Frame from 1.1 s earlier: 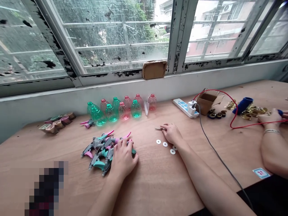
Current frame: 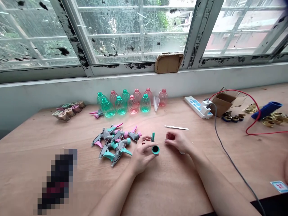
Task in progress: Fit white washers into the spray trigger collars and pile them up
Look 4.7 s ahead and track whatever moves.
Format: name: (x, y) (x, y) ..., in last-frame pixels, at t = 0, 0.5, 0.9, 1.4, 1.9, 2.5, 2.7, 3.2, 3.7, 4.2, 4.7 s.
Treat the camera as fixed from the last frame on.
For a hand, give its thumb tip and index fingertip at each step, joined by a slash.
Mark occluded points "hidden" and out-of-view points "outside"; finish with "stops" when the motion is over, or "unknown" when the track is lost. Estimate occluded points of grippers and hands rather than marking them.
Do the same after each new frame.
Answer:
grey and teal spray trigger: (153, 146) (152, 143) (153, 142) (152, 144) (151, 143) (151, 144) (151, 143) (150, 142) (150, 143) (154, 145) (159, 125)
white washer: (166, 140) (155, 146) (155, 146) (154, 147) hidden hidden hidden hidden hidden (156, 147) hidden
left hand: (157, 154)/(158, 145) (156, 151)/(159, 142) (154, 151)/(158, 142) (153, 151)/(157, 142) (154, 150)/(157, 144) (153, 150)/(157, 144) (153, 150)/(156, 143) (151, 148)/(155, 142) (152, 150)/(155, 143) (152, 153)/(156, 140) (148, 147)/(149, 137)
right hand: (165, 140)/(168, 140) (153, 148)/(155, 145) (154, 146)/(158, 147) (154, 146)/(156, 146) (155, 147)/(153, 148) (154, 147)/(153, 148) (154, 146)/(153, 148) (154, 145)/(151, 146) (153, 147)/(152, 148) (155, 150)/(152, 144) (164, 128)/(163, 122)

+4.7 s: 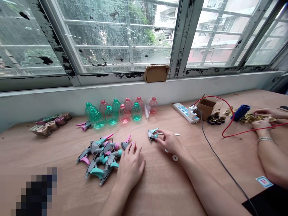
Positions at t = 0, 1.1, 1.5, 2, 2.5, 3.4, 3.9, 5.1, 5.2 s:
grey and pink spray trigger: (126, 145) (143, 151) (144, 156) (143, 156) (143, 154) (141, 150) (143, 150) (146, 154) (146, 154)
white washer: hidden (149, 149) (146, 154) (146, 155) hidden hidden hidden (146, 156) (146, 156)
left hand: (141, 160)/(142, 149) (143, 156)/(145, 145) (147, 159)/(149, 151) (147, 159)/(148, 151) (145, 159)/(149, 152) (141, 157)/(147, 152) (143, 157)/(148, 151) (145, 159)/(145, 149) (145, 159)/(145, 150)
right hand: (157, 138)/(155, 132) (148, 151)/(147, 150) (147, 154)/(146, 152) (147, 155)/(144, 156) (147, 156)/(145, 158) (146, 156)/(143, 157) (146, 156)/(145, 159) (146, 162)/(143, 151) (146, 162)/(142, 152)

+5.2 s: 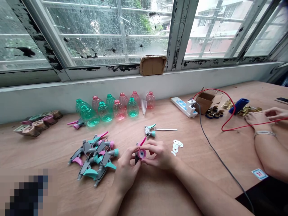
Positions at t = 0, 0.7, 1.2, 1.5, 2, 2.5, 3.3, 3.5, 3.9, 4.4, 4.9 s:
grey and pink spray trigger: (140, 153) (164, 126) (164, 130) stops
grey and teal spray trigger: hidden hidden hidden (110, 141) (138, 157) (138, 159) (142, 160) stops
white washer: hidden hidden (175, 141) (174, 142) (163, 145) (149, 149) (144, 153) (143, 153) (144, 153) hidden hidden
left hand: (141, 157)/(141, 147) (133, 151)/(131, 146) (123, 150)/(124, 146) (119, 150)/(123, 144) (142, 153)/(143, 149) (139, 161)/(144, 151) (147, 159)/(148, 153) (148, 159)/(148, 152) (149, 159)/(147, 153) (148, 159)/(147, 151) (146, 160)/(147, 151)
right hand: (142, 160)/(138, 150) (162, 130)/(162, 123) (176, 144)/(176, 142) (176, 145)/(175, 143) (154, 141)/(153, 144) (149, 150)/(149, 151) (147, 155)/(144, 157) (146, 157)/(143, 156) (147, 153)/(144, 153) (147, 156)/(144, 156) (146, 156)/(145, 156)

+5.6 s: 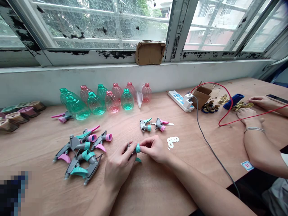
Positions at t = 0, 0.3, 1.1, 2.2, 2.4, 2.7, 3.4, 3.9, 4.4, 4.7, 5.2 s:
grey and teal spray trigger: (134, 151) (134, 150) (133, 154) (153, 126) stops
grey and pink spray trigger: (102, 141) (102, 141) (102, 141) (102, 141) (102, 141) (121, 142) (131, 147) (133, 151) stops
white washer: hidden hidden hidden hidden hidden (169, 141) (139, 147) stops
left hand: (135, 152)/(138, 143) (134, 152)/(138, 143) (138, 152)/(139, 145) (128, 147)/(126, 138) (126, 147)/(121, 136) (126, 148)/(127, 138) (131, 148)/(135, 141) (134, 151)/(139, 143) (137, 150)/(139, 143) (136, 150)/(138, 143) (135, 150)/(138, 145)
right hand: (138, 150)/(135, 150) (136, 151)/(135, 151) (139, 154)/(136, 148) (166, 129)/(171, 135) (173, 143)/(170, 139) (172, 143)/(171, 143) (137, 148)/(135, 148) (138, 149)/(137, 149) (138, 149)/(140, 148) (139, 148)/(140, 147) (137, 151)/(140, 147)

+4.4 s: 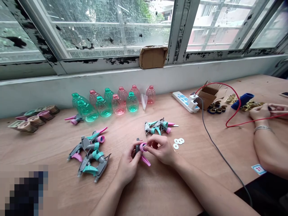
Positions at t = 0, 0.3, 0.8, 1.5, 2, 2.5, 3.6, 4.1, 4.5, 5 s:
grey and pink spray trigger: (140, 151) (141, 150) (140, 150) (140, 150) (140, 149) (138, 150) (140, 155) (158, 126) (153, 126) (153, 126)
left hand: (143, 149)/(144, 142) (142, 149)/(144, 142) (140, 149)/(144, 144) (141, 150)/(144, 144) (140, 149)/(142, 144) (139, 150)/(138, 141) (138, 157)/(138, 139) (139, 150)/(138, 141) (131, 148)/(128, 141) (132, 147)/(129, 140)
right hand: (144, 148)/(146, 147) (144, 146)/(146, 146) (143, 149)/(145, 146) (145, 146)/(145, 147) (145, 146)/(143, 145) (144, 147)/(142, 146) (144, 157)/(140, 147) (156, 128)/(158, 120) (176, 138)/(179, 135) (173, 146)/(172, 147)

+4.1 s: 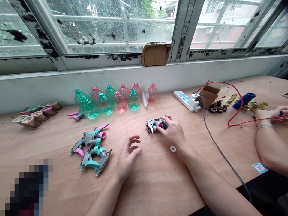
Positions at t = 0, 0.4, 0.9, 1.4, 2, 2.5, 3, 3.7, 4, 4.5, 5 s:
grey and teal spray trigger: (103, 160) (103, 160) (103, 160) (115, 154) (123, 150) (161, 161) (161, 161) (139, 149) stops
white washer: hidden hidden (168, 143) (152, 149) (151, 138) (150, 140) (148, 137) (148, 143) (147, 144) (143, 147) (142, 146)
left hand: (140, 147)/(139, 138) (132, 144)/(129, 138) (132, 144)/(129, 137) (133, 144)/(133, 144) (126, 147)/(126, 148) (153, 165)/(153, 146) (150, 156)/(150, 155) (141, 148)/(138, 142) (141, 148)/(142, 142) stops
right hand: (157, 126)/(159, 118) (176, 136)/(179, 134) (173, 144)/(172, 144) (148, 152)/(148, 154) (152, 139)/(148, 139) (150, 140)/(147, 140) (148, 139)/(145, 138) (147, 144)/(148, 144) (146, 146)/(146, 144) (144, 149)/(143, 148) (145, 146)/(141, 145)

